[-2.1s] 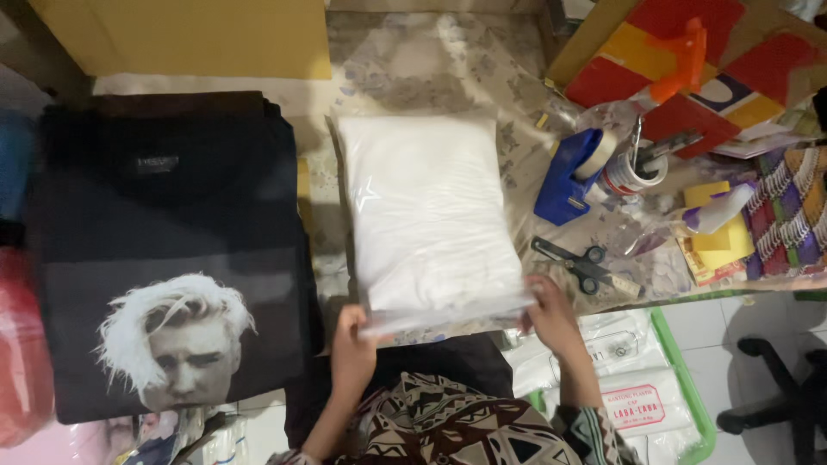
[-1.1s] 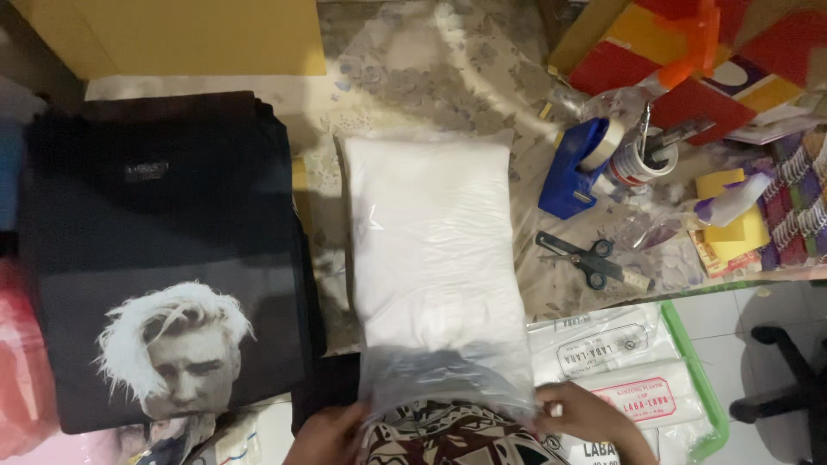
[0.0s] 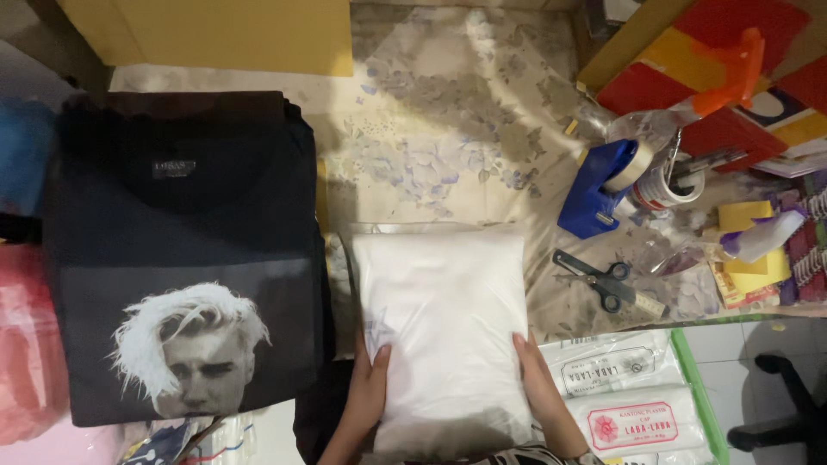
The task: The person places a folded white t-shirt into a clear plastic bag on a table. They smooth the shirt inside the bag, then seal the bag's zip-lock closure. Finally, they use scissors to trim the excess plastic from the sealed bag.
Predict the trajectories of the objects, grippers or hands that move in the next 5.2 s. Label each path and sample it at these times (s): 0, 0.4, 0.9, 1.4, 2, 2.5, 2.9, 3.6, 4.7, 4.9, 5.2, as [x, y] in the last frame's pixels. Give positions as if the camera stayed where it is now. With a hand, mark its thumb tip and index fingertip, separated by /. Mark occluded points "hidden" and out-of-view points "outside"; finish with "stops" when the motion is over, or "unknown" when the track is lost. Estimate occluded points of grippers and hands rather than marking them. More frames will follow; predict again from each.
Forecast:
white t-shirt in clear plastic bag: [443, 333] [457, 252] [460, 233] [453, 230] [451, 232] [455, 243] [446, 316] [451, 228] [450, 228] [452, 230] [453, 240]
left hand: [383, 347]/[365, 318] [414, 281]/[376, 250] [475, 314]/[477, 269] [474, 317]/[475, 279] [480, 315]/[480, 279] [387, 261]/[376, 241] [393, 371]/[361, 333] [434, 301]/[373, 229] [374, 358]/[367, 360] [380, 376]/[370, 385] [367, 417]/[372, 406]
right hand: [517, 333]/[507, 320] [526, 244]/[546, 230] [519, 237]/[536, 226] [435, 138]/[446, 89] [475, 155]/[494, 127] [518, 229]/[524, 230] [519, 351]/[529, 315] [511, 254]/[543, 230] [551, 356]/[548, 333] [553, 366]/[552, 349] [549, 393]/[551, 392]

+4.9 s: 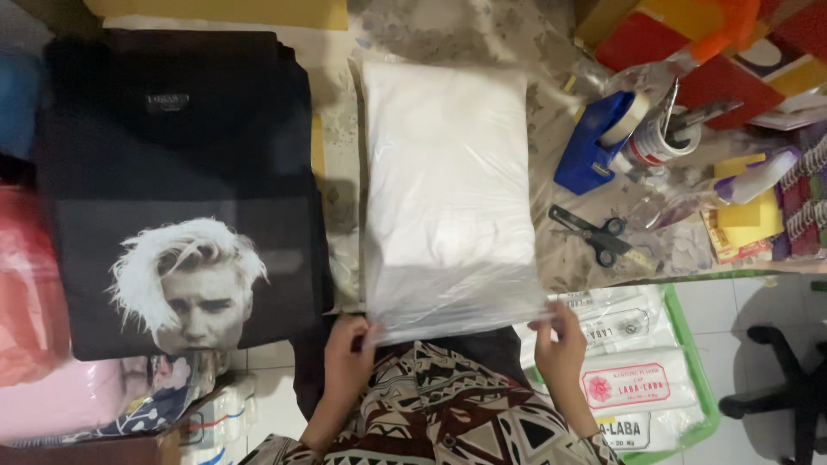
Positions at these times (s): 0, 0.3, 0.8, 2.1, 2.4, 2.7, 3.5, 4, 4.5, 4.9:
white t-shirt in clear plastic bag: [448, 191] [450, 200] [450, 197] [450, 197] [450, 197] [442, 184] [447, 180] [447, 183] [446, 162] [444, 160]
left hand: [377, 328]/[368, 337] [365, 369]/[370, 357] [378, 330]/[384, 333] [430, 343]/[444, 345] [422, 235]/[420, 205] [439, 235]/[422, 188] [375, 289]/[391, 276] [381, 295]/[397, 278] [379, 233]/[378, 225] [367, 213]/[376, 228]
right hand: [548, 321]/[548, 304] [545, 347]/[546, 346] [573, 302]/[563, 295] [492, 188]/[483, 166] [523, 77]/[511, 60] [427, 124]/[430, 86] [525, 271]/[500, 267] [537, 276]/[509, 272] [520, 253]/[531, 224] [542, 204]/[531, 212]

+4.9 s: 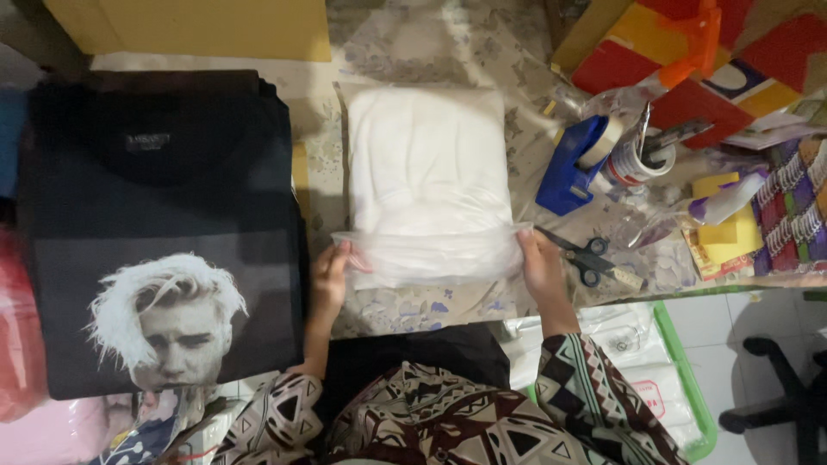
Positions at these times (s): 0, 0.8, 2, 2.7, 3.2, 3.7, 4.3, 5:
left hand: [352, 241]/[361, 255] [339, 228]/[347, 235] [366, 310]/[366, 283] [355, 302]/[362, 313] [363, 303]/[372, 289] [370, 306]/[373, 294] [368, 283]/[374, 282] [363, 280]/[363, 277]
right hand: [525, 227]/[515, 235] [532, 227]/[524, 229] [530, 293]/[523, 278] [515, 306]/[510, 287] [512, 298]/[505, 290] [501, 296]/[495, 286] [504, 275]/[497, 269] [503, 267]/[504, 260]

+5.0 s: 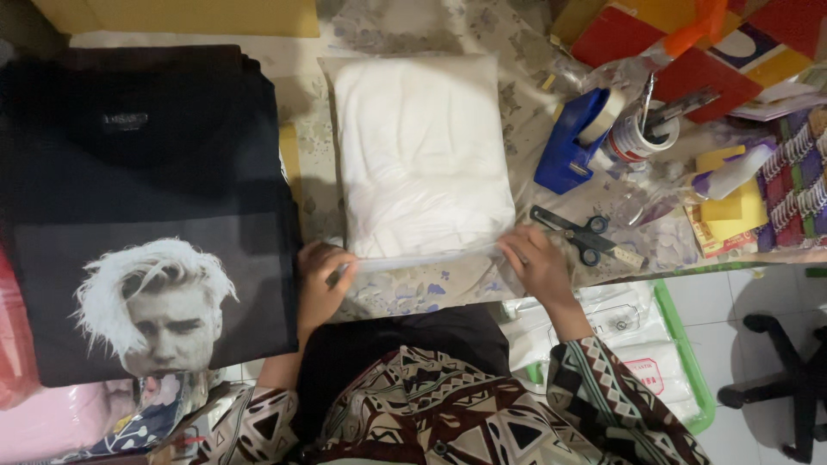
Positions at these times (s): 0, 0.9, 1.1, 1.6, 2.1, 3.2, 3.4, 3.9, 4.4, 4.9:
left hand: [358, 264]/[356, 260] [348, 261]/[348, 257] [416, 274]/[413, 269] [452, 261]/[444, 259] [448, 257]/[438, 265] [456, 256]/[453, 258] [455, 258]/[453, 259] [455, 253]/[451, 260] [450, 262]/[446, 261] [447, 255]/[450, 256]
right hand: [500, 248]/[500, 241] [509, 243]/[507, 241] [506, 243]/[505, 238] [506, 247]/[505, 242] [508, 252]/[505, 244] [579, 158]/[580, 152] [583, 181]/[592, 163] [572, 194]/[575, 210] [478, 273]/[474, 261] [455, 262]/[454, 246]

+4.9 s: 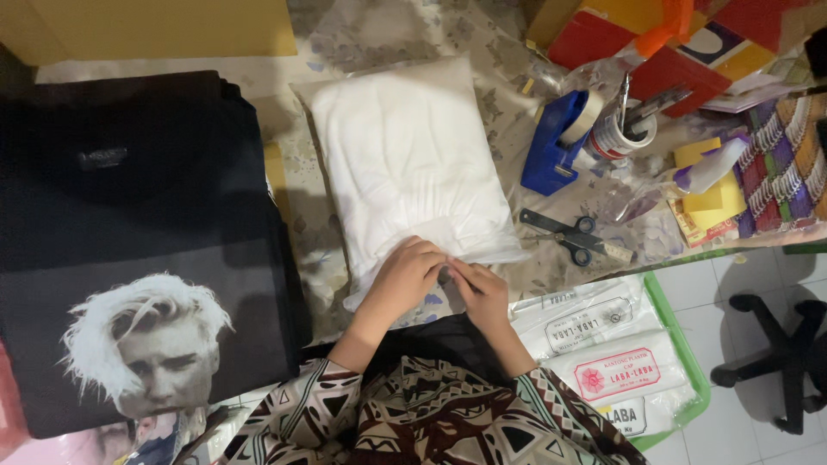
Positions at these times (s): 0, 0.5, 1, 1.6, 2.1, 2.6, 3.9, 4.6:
left hand: [443, 266]/[445, 266] [441, 265]/[447, 264] [442, 265]/[447, 265] [441, 261]/[440, 265] [439, 258]/[438, 260] [388, 298]/[386, 277] [381, 277]/[381, 273] [383, 280]/[380, 275]
right hand: [450, 272]/[449, 257] [454, 272]/[493, 239] [452, 270]/[456, 254] [453, 248]/[456, 245] [447, 236]/[462, 211] [498, 262]/[500, 241] [551, 174]/[561, 169] [532, 224]/[528, 222]

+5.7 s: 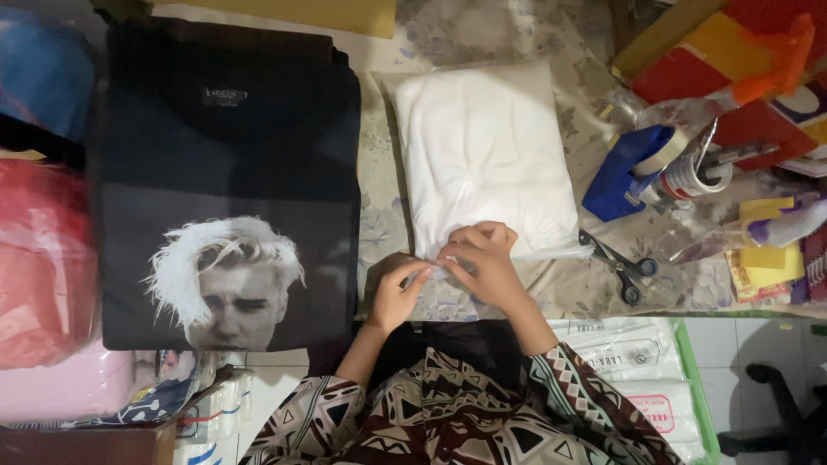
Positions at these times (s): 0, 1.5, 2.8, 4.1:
left hand: [432, 268]/[434, 264] [518, 287]/[524, 285] [523, 273]/[521, 275] [517, 272]/[515, 275]
right hand: [441, 262]/[440, 259] [542, 289]/[536, 281] [542, 284]/[538, 277] [641, 199]/[641, 197]

